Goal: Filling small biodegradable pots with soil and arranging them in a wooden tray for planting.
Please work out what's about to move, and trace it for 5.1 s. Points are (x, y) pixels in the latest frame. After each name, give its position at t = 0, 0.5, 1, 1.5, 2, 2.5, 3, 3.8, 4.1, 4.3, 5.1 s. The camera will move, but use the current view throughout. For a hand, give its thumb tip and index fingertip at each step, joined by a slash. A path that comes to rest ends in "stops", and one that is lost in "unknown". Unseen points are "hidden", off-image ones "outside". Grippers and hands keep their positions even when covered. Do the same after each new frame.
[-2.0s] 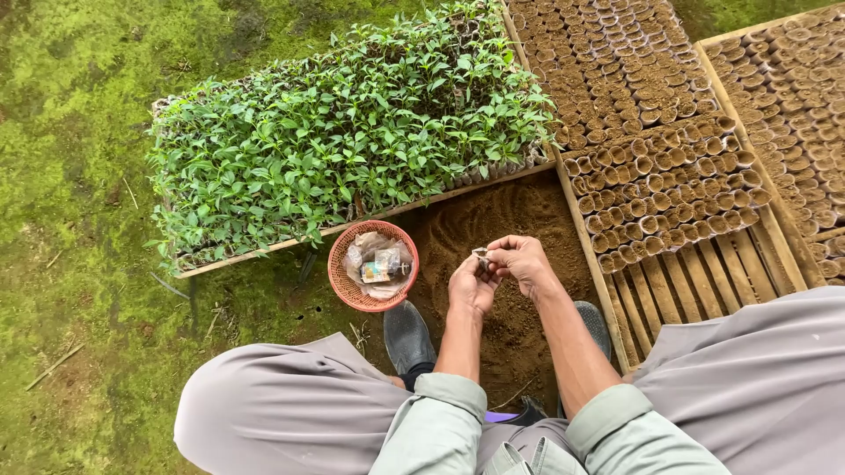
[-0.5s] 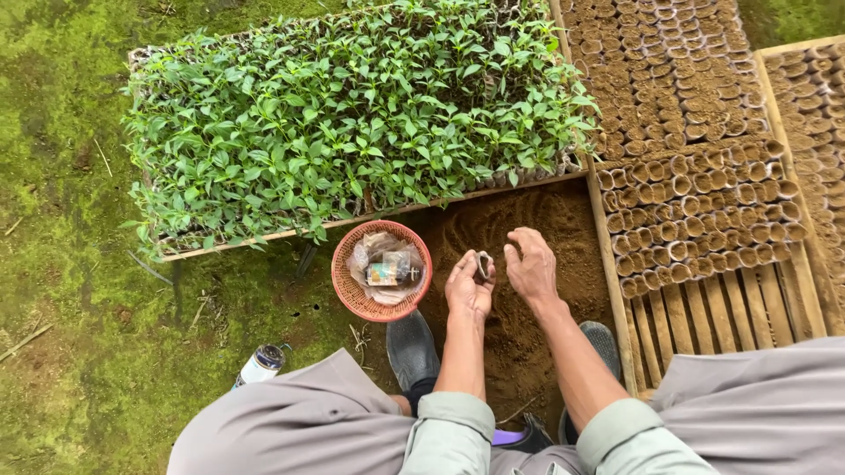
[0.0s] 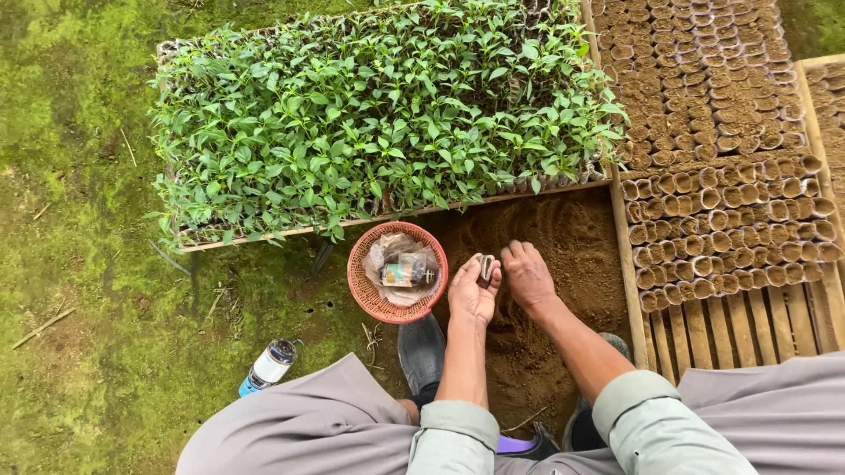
small soil-filled pot: (486, 269) (489, 268) (495, 274) (497, 274) (502, 274) (501, 275) (496, 268) (497, 262) (503, 261) (507, 262) (510, 266)
left hand: (474, 260)/(477, 255) (475, 257)/(479, 252) (483, 261)/(485, 256) (484, 259)/(487, 255) (487, 258)/(489, 255) (494, 259)/(497, 258) (482, 257)/(487, 257) (484, 252)/(490, 253) (488, 251)/(495, 251) (492, 253)/(500, 251) (496, 253)/(502, 250)
right hand: (511, 261)/(507, 254) (508, 266)/(516, 266) (509, 268)/(515, 271) (521, 276)/(509, 266) (523, 277)/(503, 269) (509, 267)/(506, 263) (521, 250)/(516, 242) (498, 314)/(492, 303) (522, 290)/(523, 281) (541, 266)/(540, 259) (531, 275)/(517, 264)

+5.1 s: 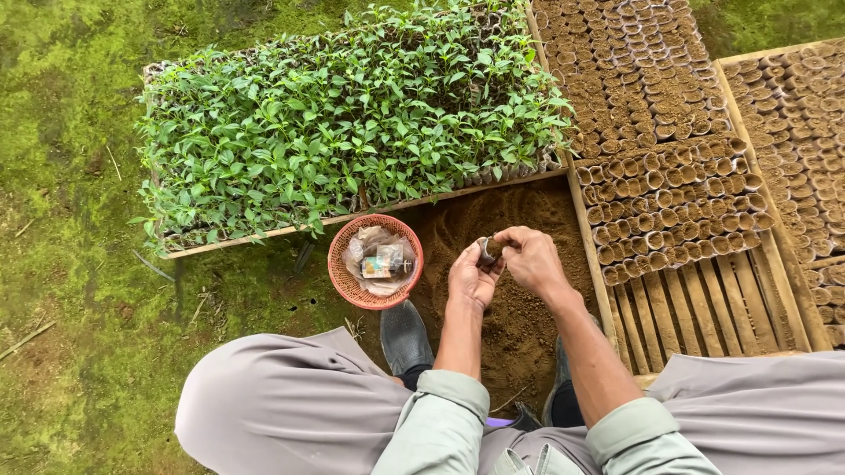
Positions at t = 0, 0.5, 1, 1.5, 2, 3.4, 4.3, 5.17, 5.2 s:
small soil-filled pot: (488, 251) (475, 251) (475, 247) (474, 246) (475, 244) (472, 245) (484, 249) (616, 267) (623, 269)
left hand: (475, 242)/(481, 240) (463, 246)/(474, 240) (459, 241)/(474, 233) (461, 241)/(471, 233) (460, 242)/(474, 234) (456, 242)/(468, 236) (467, 240)/(479, 230) (593, 253)/(601, 258) (598, 255)/(606, 260)
right hand: (508, 253)/(495, 244) (509, 246)/(507, 243) (492, 299)/(492, 293) (486, 250)/(478, 240) (483, 259)/(477, 241) (491, 251)/(494, 246) (493, 238)/(500, 230) (622, 263)/(620, 257) (633, 265)/(630, 259)

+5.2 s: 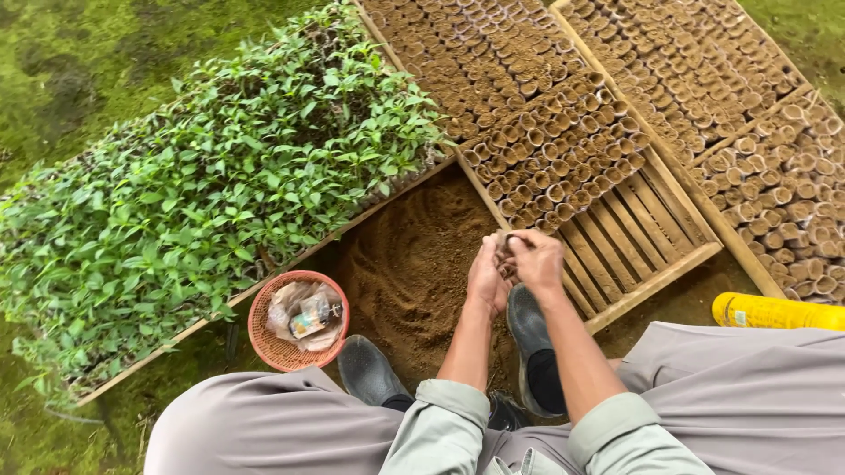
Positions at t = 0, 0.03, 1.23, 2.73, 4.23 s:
small soil-filled pot: (506, 247) (513, 245) (540, 252) (526, 262) (526, 262)
left hand: (487, 237)/(498, 236) (493, 236)/(504, 237) (484, 256)/(487, 259) (396, 284)/(400, 281) (425, 283)/(419, 279)
right hand: (513, 239)/(509, 233) (523, 236)/(519, 231) (538, 253)/(542, 247) (416, 326)/(416, 323) (449, 278)/(445, 269)

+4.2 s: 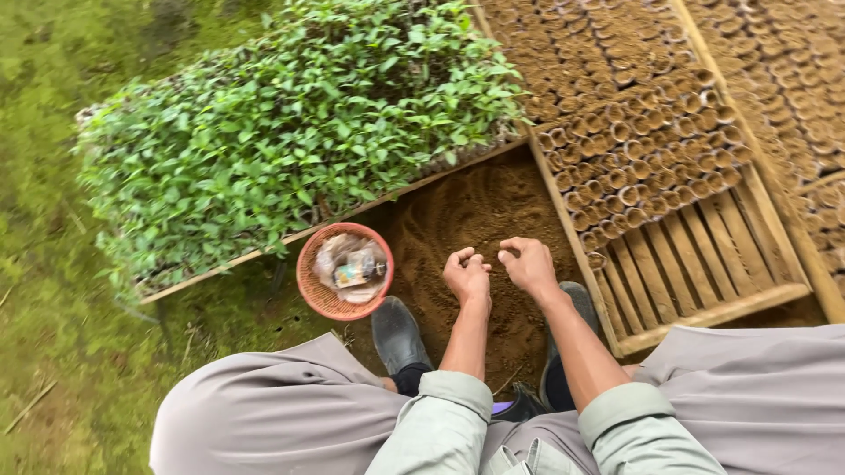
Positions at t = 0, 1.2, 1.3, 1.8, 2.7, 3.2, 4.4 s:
bunch of translucent pot sleeves: (360, 261) (345, 260) (344, 260) (349, 226) (501, 173) (503, 179) (497, 203)
single translucent pot sleeve: hidden hidden hidden hidden hidden (519, 175) (466, 255)
left hand: (477, 255)/(471, 250) (317, 290)/(311, 286) (316, 290)/(310, 286) (321, 283)/(315, 279) (394, 248)/(389, 241) (400, 251)/(397, 244) (458, 254)/(459, 260)
right hand: (502, 256)/(499, 246) (348, 249)/(352, 251) (348, 252)/(353, 253) (358, 232)/(365, 235) (519, 169)/(517, 181) (529, 184)/(527, 189) (478, 258)/(476, 256)

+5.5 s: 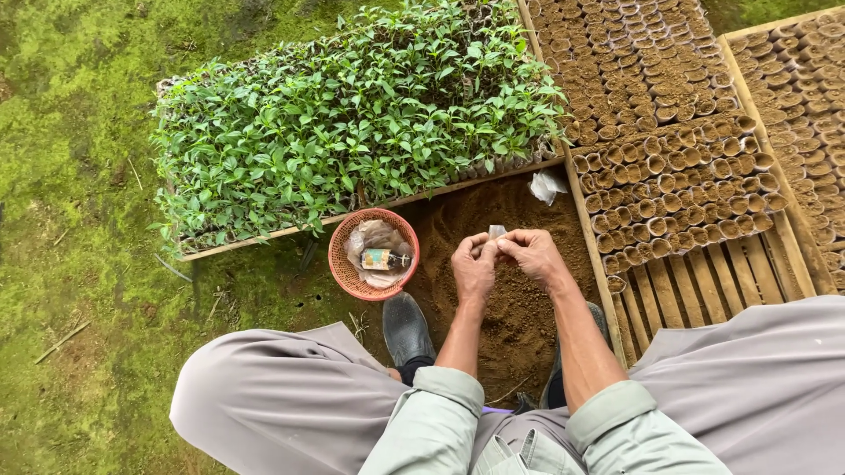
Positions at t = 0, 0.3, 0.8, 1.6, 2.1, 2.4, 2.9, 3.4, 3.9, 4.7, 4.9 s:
single translucent pot sleeve: (496, 234) (497, 238) (491, 242) (492, 247) (494, 253) (487, 250) (486, 249) (488, 246) (480, 245) (470, 248) (461, 243)
left hand: (493, 244)/(489, 236) (491, 247)/(488, 238) (491, 249)/(482, 233) (485, 251)/(478, 236) (493, 256)/(490, 245) (481, 252)/(480, 247) (480, 252)/(479, 250) (485, 254)/(483, 251) (479, 251)/(479, 250) (468, 256)/(469, 255) (457, 252)/(457, 251)
right hand: (498, 241)/(497, 243) (496, 236)/(499, 242) (497, 241)/(500, 244) (499, 245)/(499, 248) (502, 249)/(501, 252) (498, 239)/(501, 246) (494, 249)/(495, 251) (491, 250)/(494, 252) (489, 249)/(486, 247) (482, 252)/(479, 248) (466, 246)/(478, 239)

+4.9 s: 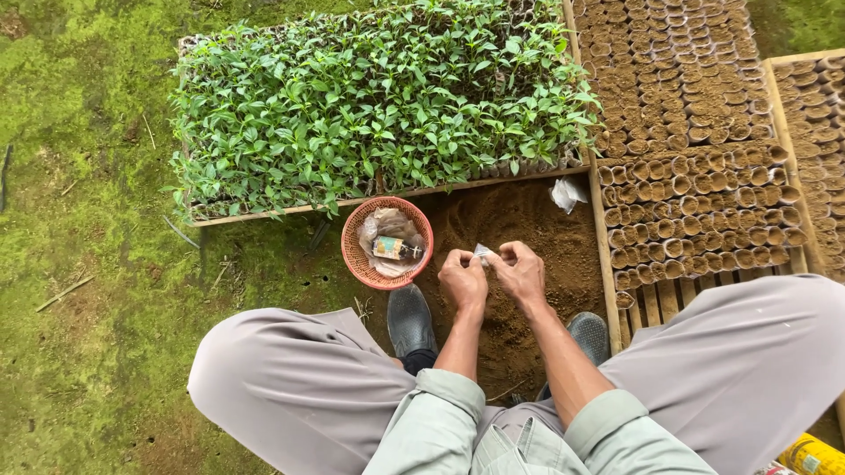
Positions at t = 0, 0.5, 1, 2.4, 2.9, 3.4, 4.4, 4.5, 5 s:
single translucent pot sleeve: (482, 253) (468, 245) (463, 241) (478, 240) (485, 244) (489, 245) (489, 249) stops
left hand: (477, 263)/(477, 262) (462, 253)/(462, 250) (459, 247)/(457, 245) (472, 246)/(473, 247) (482, 252)/(483, 251) (490, 254)/(490, 254) stops
right hand: (486, 257)/(498, 251) (464, 305)/(459, 275) (473, 245)/(476, 219) (484, 245)/(492, 246) (490, 254)/(489, 249) (500, 247)/(498, 245) (506, 253)/(497, 244) (507, 252)/(498, 241) (499, 250)/(501, 246)

